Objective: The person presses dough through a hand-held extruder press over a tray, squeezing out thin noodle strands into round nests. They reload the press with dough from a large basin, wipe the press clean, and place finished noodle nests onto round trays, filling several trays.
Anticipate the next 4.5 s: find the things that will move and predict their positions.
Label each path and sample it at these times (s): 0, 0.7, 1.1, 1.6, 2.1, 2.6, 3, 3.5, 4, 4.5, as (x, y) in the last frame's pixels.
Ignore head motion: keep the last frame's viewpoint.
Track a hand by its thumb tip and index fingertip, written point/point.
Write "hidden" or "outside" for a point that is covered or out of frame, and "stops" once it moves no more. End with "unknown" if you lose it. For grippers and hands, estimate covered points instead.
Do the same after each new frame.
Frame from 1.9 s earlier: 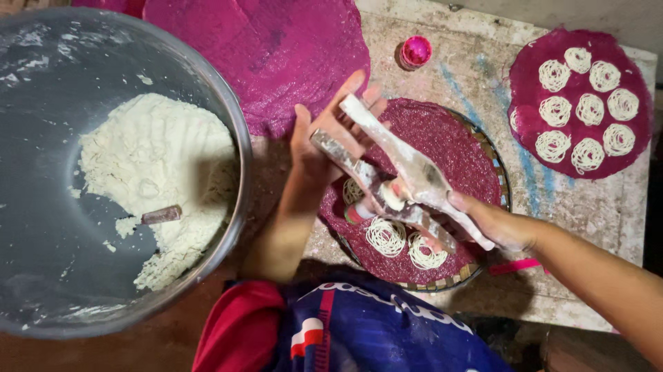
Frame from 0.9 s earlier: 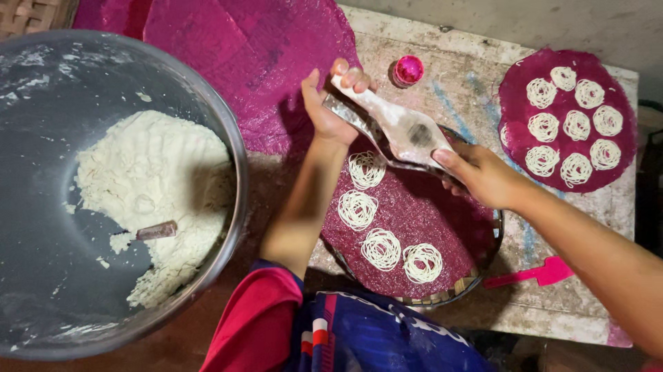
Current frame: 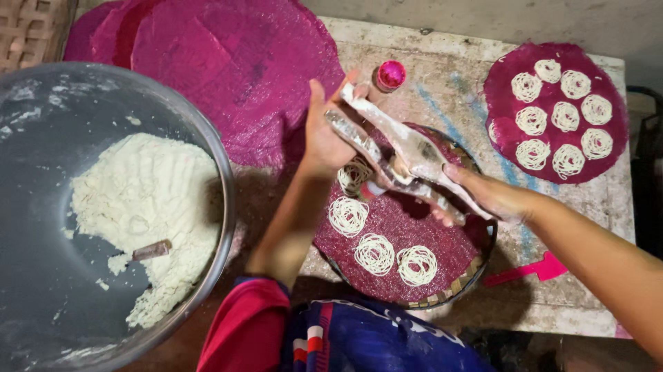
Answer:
wooden hand-held noodle press: (412, 162) (408, 125) (421, 116) (437, 124) (407, 177) (416, 175) (421, 161) (410, 156) outside (119, 264)
round woven tray with magenta mesh liner: (400, 217) (400, 217) (400, 217) (402, 215) (403, 219) (403, 219) (398, 210) (406, 229) (390, 213) (390, 213)
left hand: (310, 82)/(356, 75) (323, 45)/(345, 69) (338, 55)/(369, 58) (367, 111)/(369, 102) (325, 106)/(347, 131) (333, 109)/(353, 130) (371, 122)/(393, 131) (362, 192)/(353, 163) (212, 364)/(239, 350) (80, 290)/(124, 279)
right hand: (454, 164)/(436, 196) (445, 136)/(446, 162) (457, 133)/(452, 134) (467, 149)/(458, 162) (444, 194)/(440, 197) (445, 190)/(454, 209) (453, 182)/(458, 194) (436, 203)/(436, 174) outside/(279, 341) (163, 211)/(126, 212)

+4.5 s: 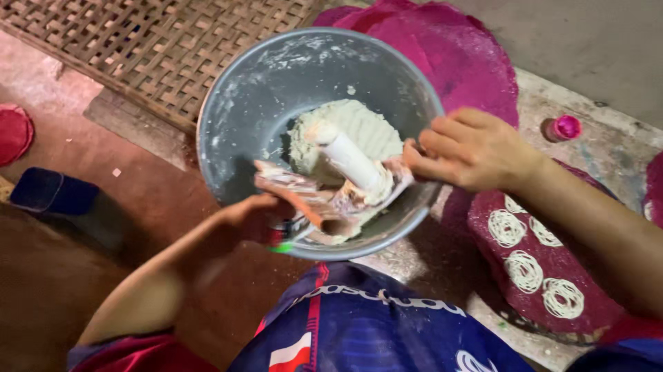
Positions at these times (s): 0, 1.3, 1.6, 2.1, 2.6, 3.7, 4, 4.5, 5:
wooden hand-held noodle press: (342, 191) (264, 158) (291, 170) (276, 153) (270, 146) (263, 118) (235, 97) (437, 208) (533, 264)
flat wooden dough spatula: hidden (366, 239) (361, 181) (328, 160) (339, 151) (316, 158) (305, 195) stops
left hand: (283, 203)/(305, 210) (281, 166)/(267, 141) (296, 175)/(287, 126) (286, 166)/(276, 121) (278, 160)/(276, 114) (273, 137)/(250, 88) (254, 125)/(257, 104) (407, 241)/(410, 197) (536, 295)/(546, 274)
right hand: (428, 158)/(410, 148) (403, 247)/(366, 232) (379, 182)/(365, 183) (376, 169)/(366, 156) (412, 172)/(397, 162) (324, 172)/(317, 149) (341, 196)/(329, 170) (545, 197)/(576, 102) (591, 300)/(627, 237)

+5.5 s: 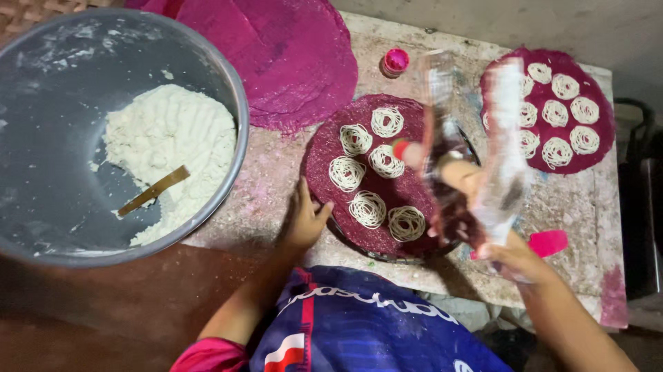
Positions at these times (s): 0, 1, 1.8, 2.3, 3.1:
wooden hand-held noodle press: (474, 178) (442, 208) (434, 177) (436, 175) (449, 204)
left hand: (334, 202)/(304, 173) (375, 134)/(405, 114) (365, 105)/(377, 106) (370, 100)/(394, 105) (376, 121)/(423, 115)
right hand: (482, 257)/(453, 205) (481, 236)/(463, 255) (468, 203)/(456, 241) (469, 198)/(457, 232) (495, 223)/(458, 233)

